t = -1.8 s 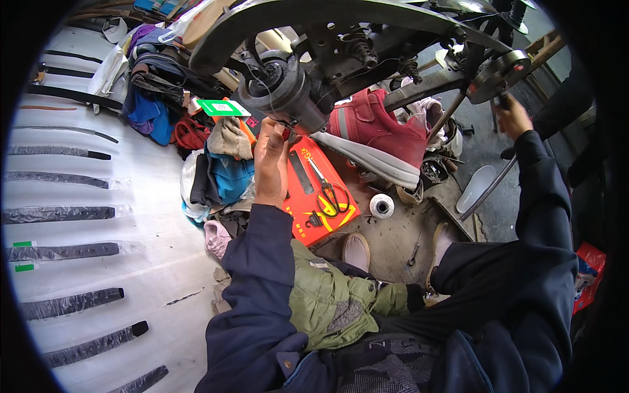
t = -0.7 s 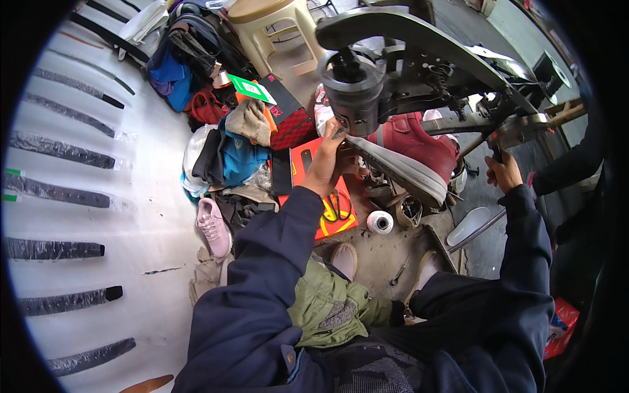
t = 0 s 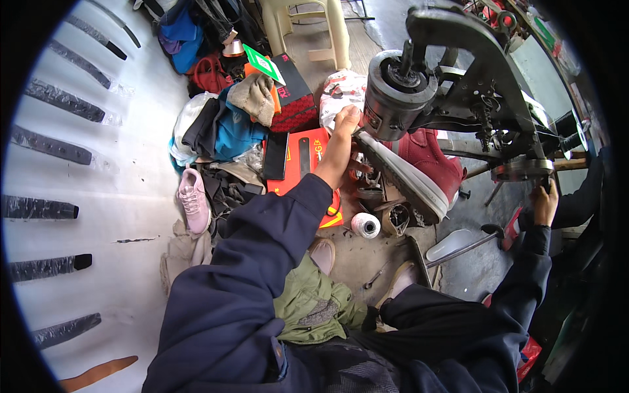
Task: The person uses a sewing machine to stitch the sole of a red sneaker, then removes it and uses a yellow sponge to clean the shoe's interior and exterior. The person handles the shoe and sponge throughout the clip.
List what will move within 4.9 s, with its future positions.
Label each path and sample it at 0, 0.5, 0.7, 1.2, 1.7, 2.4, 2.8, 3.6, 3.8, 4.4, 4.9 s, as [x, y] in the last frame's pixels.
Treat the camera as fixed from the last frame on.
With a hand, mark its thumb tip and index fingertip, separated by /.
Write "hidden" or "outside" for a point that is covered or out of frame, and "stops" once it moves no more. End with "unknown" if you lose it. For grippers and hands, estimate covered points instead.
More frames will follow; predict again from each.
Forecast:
red sneaker with grey sole: [418, 172] [415, 172] [415, 173] [411, 170] [408, 169] [407, 170] [405, 170] [409, 171] [412, 173] [402, 165] [401, 163]
left hand: [356, 116]/[360, 116] [356, 123]/[369, 133] [360, 125]/[368, 127] [358, 116]/[368, 115] [355, 110]/[368, 117] [355, 109]/[367, 118] [347, 106]/[367, 111] [378, 142]/[378, 102] [398, 159]/[377, 101] [356, 137]/[372, 104] [358, 97]/[357, 88]
right hand: [541, 184]/[540, 181] [496, 181]/[496, 181] [543, 178]/[540, 175] [492, 183]/[492, 184] [524, 183]/[523, 183] [518, 183]/[518, 184] [530, 174]/[528, 172] [489, 183]/[489, 186] [488, 182]/[488, 184] [511, 185]/[511, 185] [495, 182]/[495, 187]

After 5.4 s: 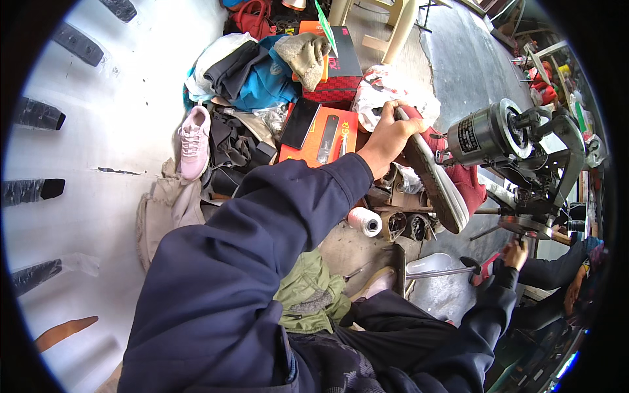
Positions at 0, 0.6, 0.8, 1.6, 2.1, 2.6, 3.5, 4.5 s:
right hand: [515, 235]/[515, 235] [519, 238]/[519, 238] [497, 228]/[495, 234] [539, 236]/[536, 236] [511, 231]/[508, 232] [498, 230]/[497, 233] [532, 240]/[532, 240] [504, 229]/[501, 231]

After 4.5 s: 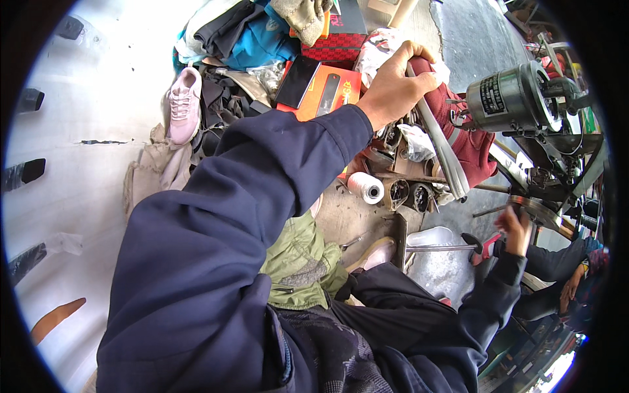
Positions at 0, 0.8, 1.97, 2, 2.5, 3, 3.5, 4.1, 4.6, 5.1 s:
red sneaker with grey sole: [452, 133] [452, 134] [455, 140] [454, 139] [455, 141] [456, 146] [463, 156] stops
left hand: [440, 80]/[434, 69] [434, 84]/[430, 77] [434, 96]/[428, 82] [434, 97]/[428, 83] [435, 95]/[432, 78] [434, 97]/[446, 94] [450, 109]/[453, 107] [443, 101]/[445, 101] [442, 105]/[439, 105] [446, 103]/[444, 105]
right hand: [511, 210]/[508, 212] [547, 225]/[546, 223] [541, 223]/[539, 223] [546, 226]/[544, 226] [539, 218]/[535, 217] [498, 206]/[496, 211] [500, 206]/[499, 208] [368, 194]/[370, 192] [324, 146]/[333, 145] [335, 229]/[343, 216]

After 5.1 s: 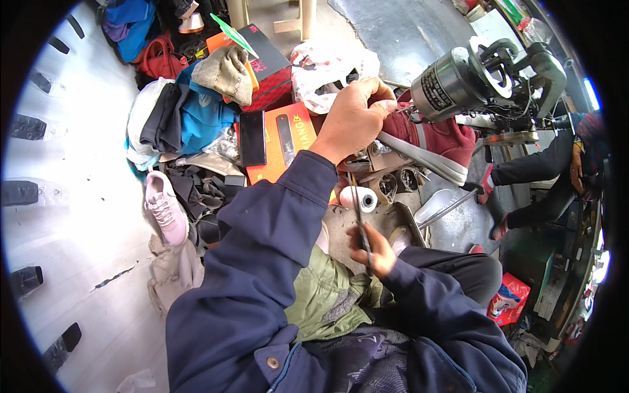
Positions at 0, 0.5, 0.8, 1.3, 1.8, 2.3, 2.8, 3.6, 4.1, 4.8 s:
red sneaker with grey sole: [429, 140] [434, 142] [434, 140] [429, 139] [412, 135] [420, 137] [422, 138] [419, 139] [418, 138] [425, 140]
black-handled scissors: [361, 228] [408, 197] [407, 184] [400, 185] [321, 201] [322, 196] [323, 190] stops
left hand: [391, 103]/[390, 104] [389, 102]/[390, 104] [390, 103]/[390, 106] [386, 94]/[388, 96] [354, 57]/[357, 97] [406, 104]/[382, 97] [402, 109]/[374, 98] [374, 94]/[370, 95] [374, 95]/[370, 93] [407, 133]/[373, 96]
right hand: [350, 253]/[351, 238] [431, 180]/[392, 221] [429, 171]/[389, 204] [417, 177]/[377, 209] [310, 206]/[321, 204] [320, 210]/[318, 202] [487, 168]/[491, 168] [525, 143]/[522, 145] [521, 141]/[514, 148] [481, 145]/[477, 156]

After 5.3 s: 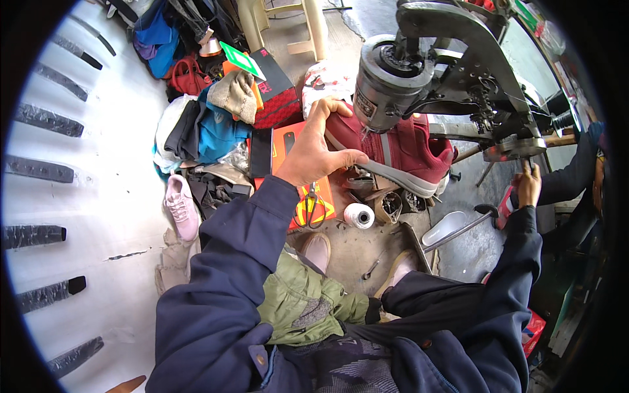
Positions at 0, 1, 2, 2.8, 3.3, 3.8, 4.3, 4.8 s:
left hand: [366, 162]/[347, 117] [365, 162]/[339, 115] [375, 161]/[345, 117] [389, 137]/[358, 111] [349, 122]/[355, 112] [349, 122]/[353, 108] [350, 121]/[352, 92] [351, 120]/[341, 88]
right hand: [527, 159]/[524, 162] [507, 155]/[503, 163] [496, 157]/[491, 159] [482, 162]/[480, 163] [539, 151]/[534, 153] [481, 162]/[477, 162] [520, 158]/[519, 159] [480, 163]/[478, 163]

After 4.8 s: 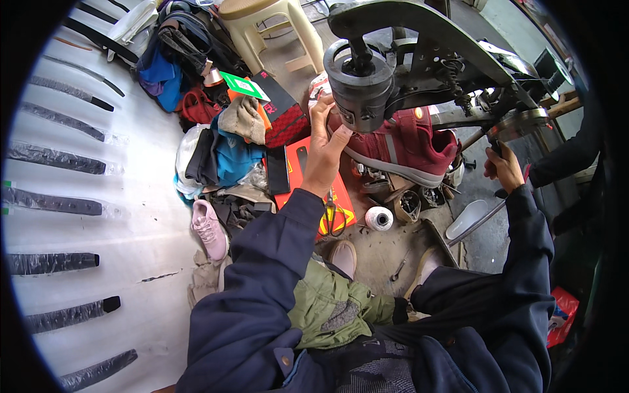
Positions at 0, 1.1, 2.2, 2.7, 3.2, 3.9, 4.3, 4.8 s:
left hand: [349, 127]/[336, 99] [350, 122]/[339, 103] [347, 128]/[341, 103] [345, 126]/[338, 104] [352, 121]/[339, 99] [348, 119]/[337, 100] [346, 118]/[337, 101] [344, 112]/[338, 101]
right hand: [488, 146]/[487, 147] [543, 122]/[539, 126] [493, 152]/[493, 143] [489, 147]/[489, 143] [528, 137]/[527, 135] [501, 141]/[498, 136] [528, 136]/[527, 135] [539, 121]/[535, 121]

